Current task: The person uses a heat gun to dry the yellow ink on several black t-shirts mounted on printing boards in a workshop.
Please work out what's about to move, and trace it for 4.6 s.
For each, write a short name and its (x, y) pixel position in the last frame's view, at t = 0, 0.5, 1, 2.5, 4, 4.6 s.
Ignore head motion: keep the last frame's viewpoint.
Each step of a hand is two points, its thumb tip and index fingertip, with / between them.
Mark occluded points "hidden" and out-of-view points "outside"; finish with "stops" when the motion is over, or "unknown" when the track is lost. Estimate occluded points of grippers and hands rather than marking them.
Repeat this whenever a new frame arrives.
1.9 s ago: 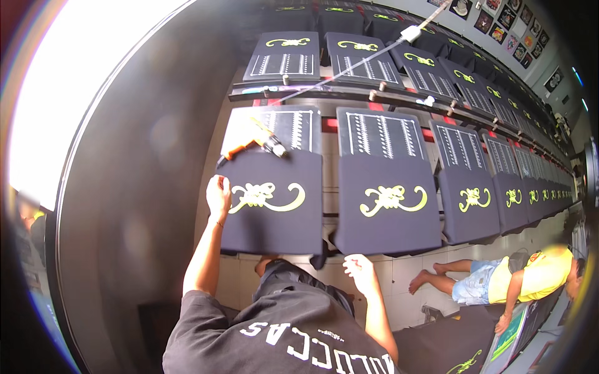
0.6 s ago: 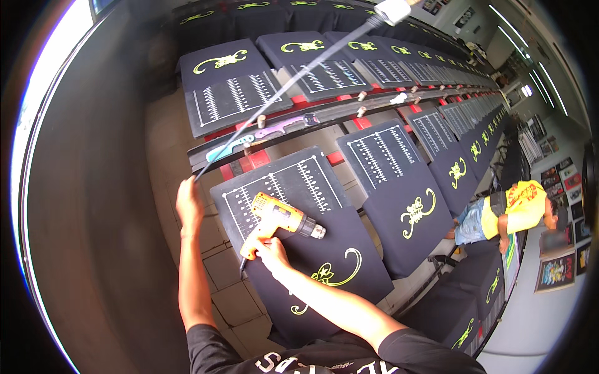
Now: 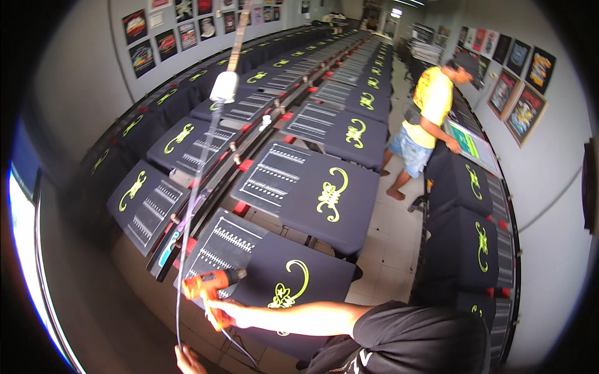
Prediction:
orange heat gun: (208, 285) (325, 307) (484, 287) (516, 342) (514, 345) (511, 348)
gray power cord: (188, 217) (380, 254) (465, 246) (437, 186) (435, 186) (434, 190)
left hand: (181, 346)/(190, 345) (320, 359)/(323, 363) (396, 322)/(390, 329) (453, 226)/(443, 231) stops
right hand: (209, 301)/(207, 309) (320, 339)/(314, 320) (465, 305)/(466, 291) (492, 358)/(484, 359) (491, 360)/(483, 362) (487, 363)/(479, 365)

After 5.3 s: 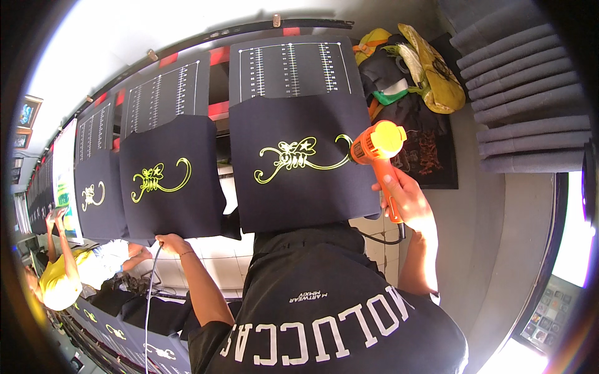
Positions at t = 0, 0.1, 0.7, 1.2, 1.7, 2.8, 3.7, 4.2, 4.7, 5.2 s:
orange heat gun: (379, 148) (378, 149) (371, 157) (359, 158) (342, 158) (332, 141) (320, 132) (318, 140) (318, 152) (319, 158)
gray power cord: (148, 304) (146, 305) (149, 306) (143, 309) (144, 313) (146, 304) (150, 332) (153, 336) (153, 316) (147, 305)
right hand: (386, 176)/(377, 174) (385, 176)/(376, 175) (380, 184)/(372, 182) (369, 187)/(361, 184) (355, 186)/(348, 182) (344, 167)/(337, 168) (328, 158)/(327, 157) (326, 171)/(333, 168) (326, 186)/(327, 183) (324, 194)/(325, 189)

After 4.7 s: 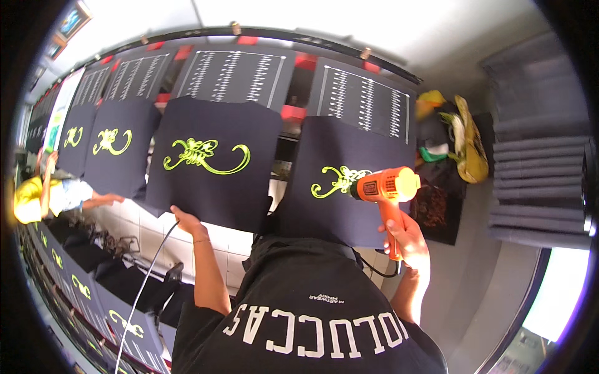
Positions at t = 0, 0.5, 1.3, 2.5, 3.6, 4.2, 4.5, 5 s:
orange heat gun: (387, 190) (386, 195) (384, 175) (379, 182) (370, 171) (363, 169) (368, 179) (378, 191)
gray power cord: (140, 290) (139, 278) (140, 279) (138, 280) (127, 295) (133, 270) (122, 265) (127, 265)
left hand: (171, 206)/(181, 203) (169, 206)/(180, 204) (169, 206)/(179, 203) (169, 205)/(179, 203) (170, 204)/(178, 207) (159, 201)/(168, 203) (150, 198)/(159, 198) (152, 194)/(161, 196)
right hand: (389, 220)/(384, 217) (384, 226)/(380, 221) (381, 203)/(376, 201) (375, 214)/(370, 212) (368, 202)/(363, 197) (357, 198)/(354, 196) (363, 208)/(358, 206) (371, 218)/(366, 215)

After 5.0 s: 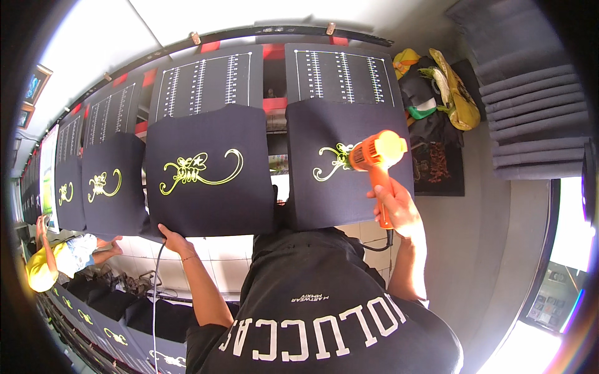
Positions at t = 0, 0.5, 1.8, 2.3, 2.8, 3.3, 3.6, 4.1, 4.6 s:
orange heat gun: (377, 157) (369, 161) (341, 161) (274, 157) (219, 143) (233, 140) (236, 147) (232, 167) (213, 174)
gray power cord: (154, 301) (150, 302) (152, 310) (130, 307) (110, 287) (114, 285) (113, 286) (112, 286) (113, 292)
left hand: (158, 224)/(168, 224) (158, 223)/(166, 226) (158, 227)/(166, 226) (125, 247)/(130, 248) (109, 227)/(121, 226) (109, 228)/(119, 222) stops
right hand: (378, 186)/(372, 185) (370, 193)/(364, 191) (347, 195)/(343, 193) (279, 192)/(279, 192) (215, 176)/(224, 175) (228, 172)/(237, 170) (231, 180)/(238, 180) (228, 201)/(235, 200) (210, 210)/(219, 208)

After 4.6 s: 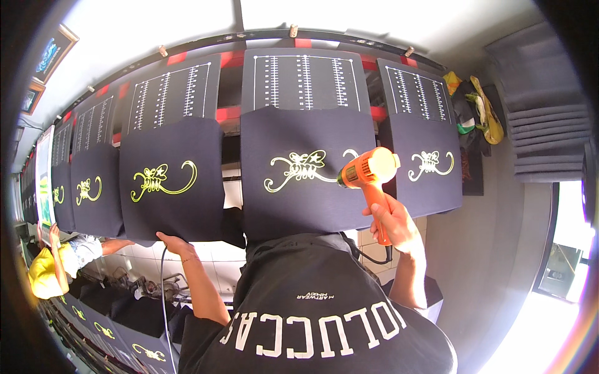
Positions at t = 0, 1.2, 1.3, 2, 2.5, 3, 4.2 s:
orange heat gun: (370, 172) (394, 201) (393, 213) (371, 240) (354, 195) (339, 166) (333, 153)
gray power cord: (164, 309) (156, 301) (154, 291) (154, 287) (157, 297) (151, 301) (153, 301)
right hand: (375, 204)/(369, 203) (388, 235)/(384, 231) (382, 245)/(382, 240) (354, 256)/(360, 252) (351, 227)/(348, 220) (340, 198)/(336, 197) (335, 185)/(333, 183)

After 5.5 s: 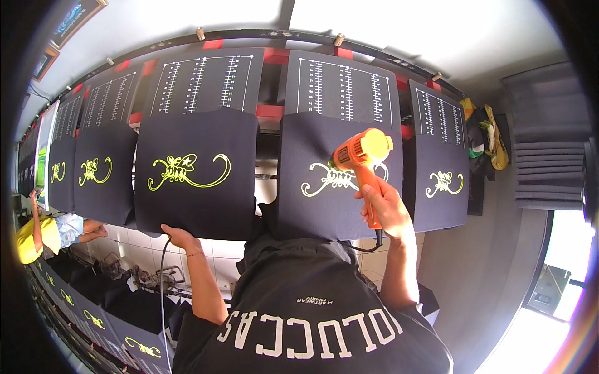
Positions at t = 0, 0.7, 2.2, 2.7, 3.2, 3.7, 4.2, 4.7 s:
orange heat gun: (362, 155) (362, 178) (363, 181) (351, 171) (336, 190) (332, 178) (257, 165) (209, 147)
gray power cord: (162, 304) (161, 304) (165, 307) (163, 308) (165, 311) (162, 323) (132, 303) (99, 272)
left hand: (162, 224)/(172, 217) (162, 224)/(173, 217) (161, 223)/(171, 214) (162, 222)/(171, 214) (162, 222)/(174, 215) (165, 222)/(178, 219) (121, 237)/(132, 234) (97, 215)/(107, 213)
right hand: (366, 187)/(360, 182) (367, 211)/(362, 203) (372, 212)/(366, 204) (355, 205)/(351, 198) (347, 225)/(341, 214) (345, 211)/(336, 201) (266, 199)/(263, 196) (203, 180)/(211, 180)

